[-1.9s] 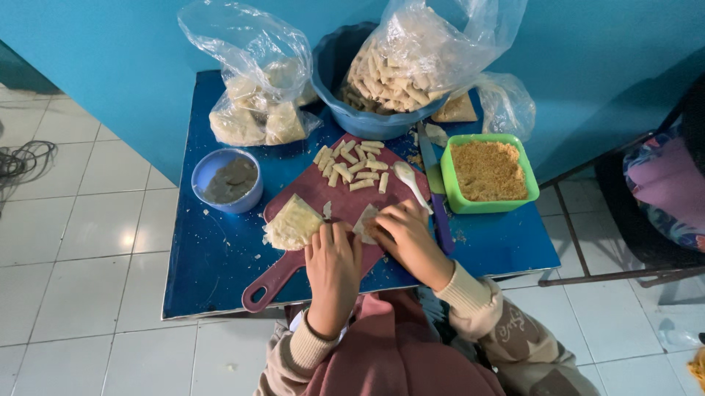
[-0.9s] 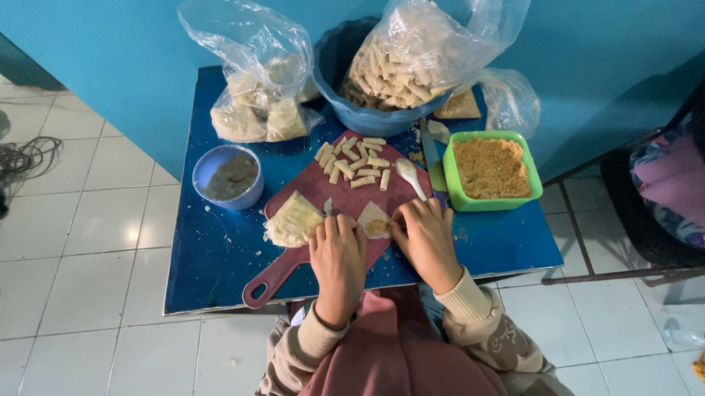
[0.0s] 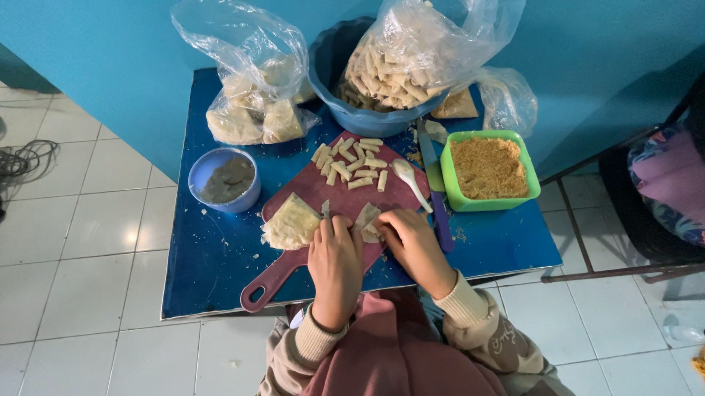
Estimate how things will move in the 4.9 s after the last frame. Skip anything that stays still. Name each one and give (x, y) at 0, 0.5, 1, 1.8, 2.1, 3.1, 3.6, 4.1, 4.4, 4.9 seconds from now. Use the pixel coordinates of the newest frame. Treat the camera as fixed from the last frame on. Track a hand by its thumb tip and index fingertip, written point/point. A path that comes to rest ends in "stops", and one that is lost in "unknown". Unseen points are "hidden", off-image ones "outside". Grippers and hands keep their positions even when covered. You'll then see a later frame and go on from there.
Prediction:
thin pastry wrapper: (368, 223) (371, 222) (372, 222) (371, 218) (373, 217) (371, 216) (365, 209) (358, 183) stops
left hand: (357, 227)/(348, 229) (365, 226)/(357, 224) (369, 231)/(366, 221) (372, 227)/(362, 221) (368, 218)/(365, 215) (363, 235)/(368, 216) (326, 228)/(332, 193) (314, 238)/(301, 223) (309, 236)/(303, 225) (295, 210)/(287, 209)
right hand: (382, 230)/(380, 221) (380, 235)/(376, 226) (385, 234)/(380, 224) (380, 224)/(379, 217) (376, 222)/(380, 212) (386, 228)/(381, 216) (373, 217)/(368, 195) (348, 205)/(353, 200) (341, 237)/(333, 224) (358, 218)/(351, 208)

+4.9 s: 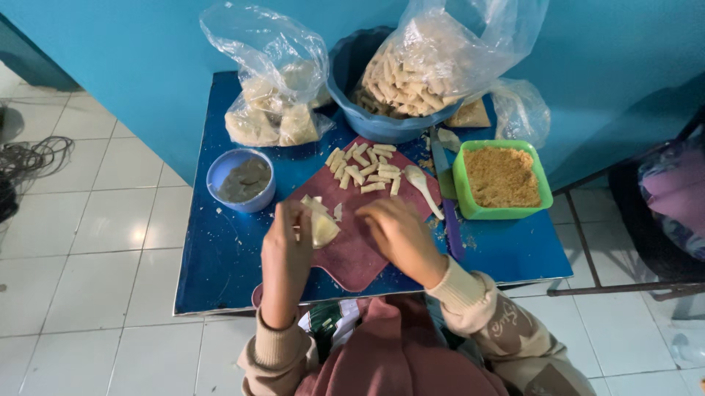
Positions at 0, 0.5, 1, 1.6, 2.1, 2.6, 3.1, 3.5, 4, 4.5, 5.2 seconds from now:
white plastic spoon: (420, 185) (416, 184) (398, 209) (395, 206) (430, 169) (420, 185) stops
thin pastry wrapper: (314, 212) (392, 233) (391, 234) (390, 235) (386, 235) (384, 235) (383, 235) (383, 235) (374, 234) (371, 232) (382, 232)
left hand: (308, 212)/(301, 211) (375, 239)/(375, 227) (366, 248)/(371, 230) (365, 248)/(370, 231) (362, 246)/(367, 230) (361, 244)/(364, 230) (364, 239)/(359, 227) (362, 241)/(356, 228) (361, 242)/(355, 230) (374, 248)/(358, 227) (372, 238)/(369, 231)
right hand: (369, 223)/(363, 213) (424, 195)/(429, 171) (416, 224)/(393, 211) (407, 226)/(393, 211) (433, 191)/(432, 184) (477, 170)/(479, 173) (481, 187)/(479, 183) (487, 175)/(486, 180) (376, 241)/(378, 231) (374, 241)/(371, 232) (394, 242)/(404, 235)

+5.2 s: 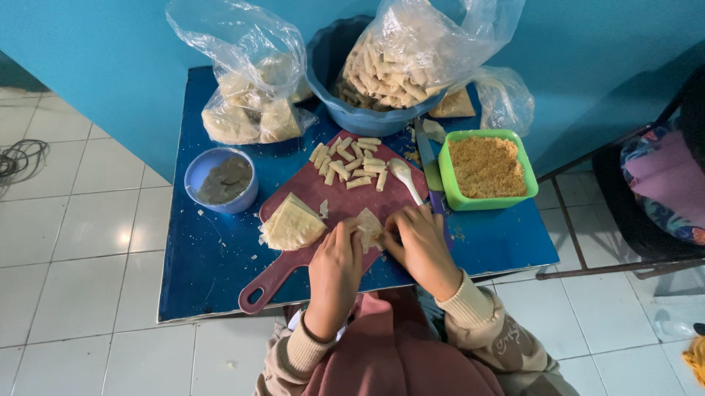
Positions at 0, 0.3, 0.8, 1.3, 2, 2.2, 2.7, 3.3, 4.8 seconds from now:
thin pastry wrapper: (369, 228) (369, 225) (367, 224) (366, 228) (367, 222) (366, 221) (367, 218) (366, 219) (371, 190)
left hand: (359, 234)/(355, 227) (364, 239)/(359, 230) (364, 241)/(360, 228) (362, 250)/(362, 237) (363, 227)/(358, 227) (362, 226)/(358, 224) (365, 232)/(361, 227) (361, 225)/(361, 209) (301, 227)/(297, 224)
right hand: (382, 237)/(391, 230) (379, 235)/(387, 226) (375, 238)/(372, 229) (381, 244)/(371, 232) (374, 230)/(374, 223) (375, 233)/(375, 222) (377, 240)/(374, 226) (378, 233)/(374, 220) (333, 237)/(315, 222)

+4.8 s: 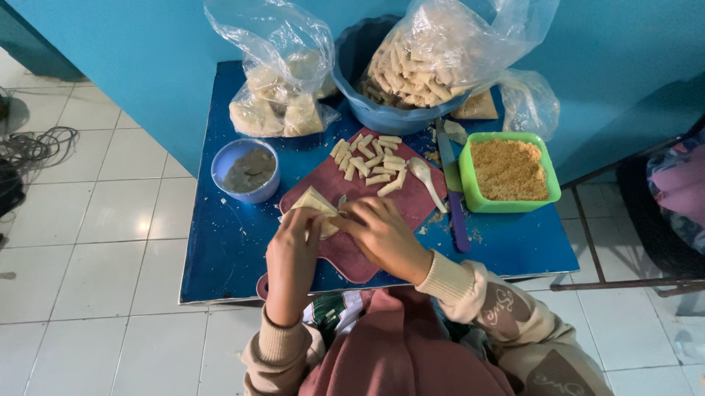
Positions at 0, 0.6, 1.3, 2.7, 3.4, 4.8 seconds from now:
white plastic spoon: (424, 178) (420, 171) (392, 208) (385, 209) (391, 212) (392, 214)
thin pastry wrapper: (317, 210) (376, 211) (387, 230) (385, 232) stops
left hand: (319, 221)/(316, 218) (375, 208)/(368, 214) (375, 240)/(375, 231) (372, 244)/(372, 234) (372, 246)/(372, 236) (368, 250)/(377, 227)
right hand: (350, 233)/(333, 217) (419, 191)/(426, 169) (404, 223)/(385, 208) (409, 230)/(393, 210) (406, 233)/(383, 213) (406, 234)/(386, 216)

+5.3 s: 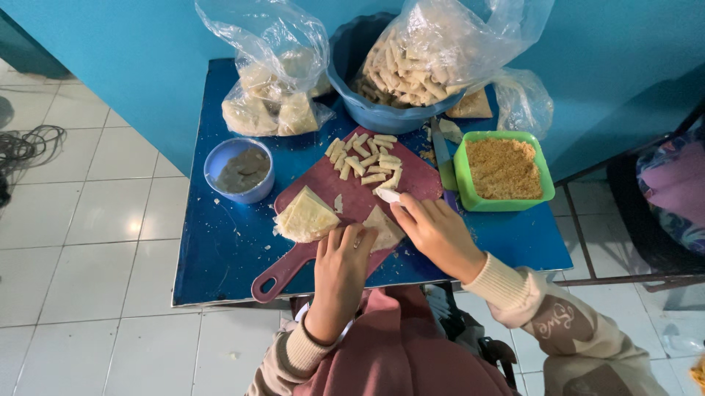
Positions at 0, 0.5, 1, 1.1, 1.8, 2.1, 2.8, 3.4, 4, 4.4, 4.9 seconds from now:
white plastic spoon: (393, 199) (387, 201) (419, 177) (414, 186) (412, 191) (414, 183) stops
left hand: (363, 251)/(373, 229) (364, 251)/(374, 229) (363, 250)/(372, 225) (363, 250)/(371, 229) (366, 247)/(369, 231) (365, 247)/(370, 231) (365, 247)/(368, 229) (364, 243)/(360, 228) (365, 239)/(356, 236) (364, 242)/(354, 229) (365, 242)/(356, 229)
right hand: (409, 221)/(398, 204) (403, 225)/(395, 213) (421, 215)/(409, 195) (420, 213)/(409, 198) (451, 209)/(432, 198) (427, 213)/(417, 203) (432, 207)/(425, 195) (474, 180)/(472, 167) (486, 171)/(488, 170) (400, 219)/(403, 214) (378, 241)/(374, 228)

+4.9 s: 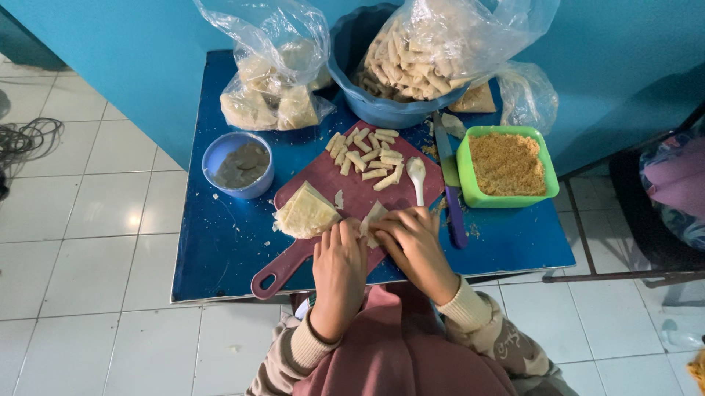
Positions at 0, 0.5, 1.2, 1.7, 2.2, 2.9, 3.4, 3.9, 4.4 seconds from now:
thin pastry wrapper: (373, 223) (379, 226) (380, 219) (378, 222) (379, 218) (378, 215) (379, 214) (378, 210) (375, 203)
left hand: (364, 238)/(356, 225) (372, 237)/(360, 215) (380, 237)/(380, 230) (373, 247)/(374, 230) (376, 231)/(372, 227) (373, 221)/(371, 207) (376, 230)/(376, 222) (367, 232)/(373, 202) (304, 225)/(313, 194)
right hand: (378, 237)/(374, 224) (400, 228)/(397, 219) (389, 234)/(393, 218) (387, 238)/(384, 226) (386, 233)/(386, 224) (386, 233)/(382, 220) (389, 230)/(386, 218) (395, 243)/(385, 213) (390, 217)/(375, 201)

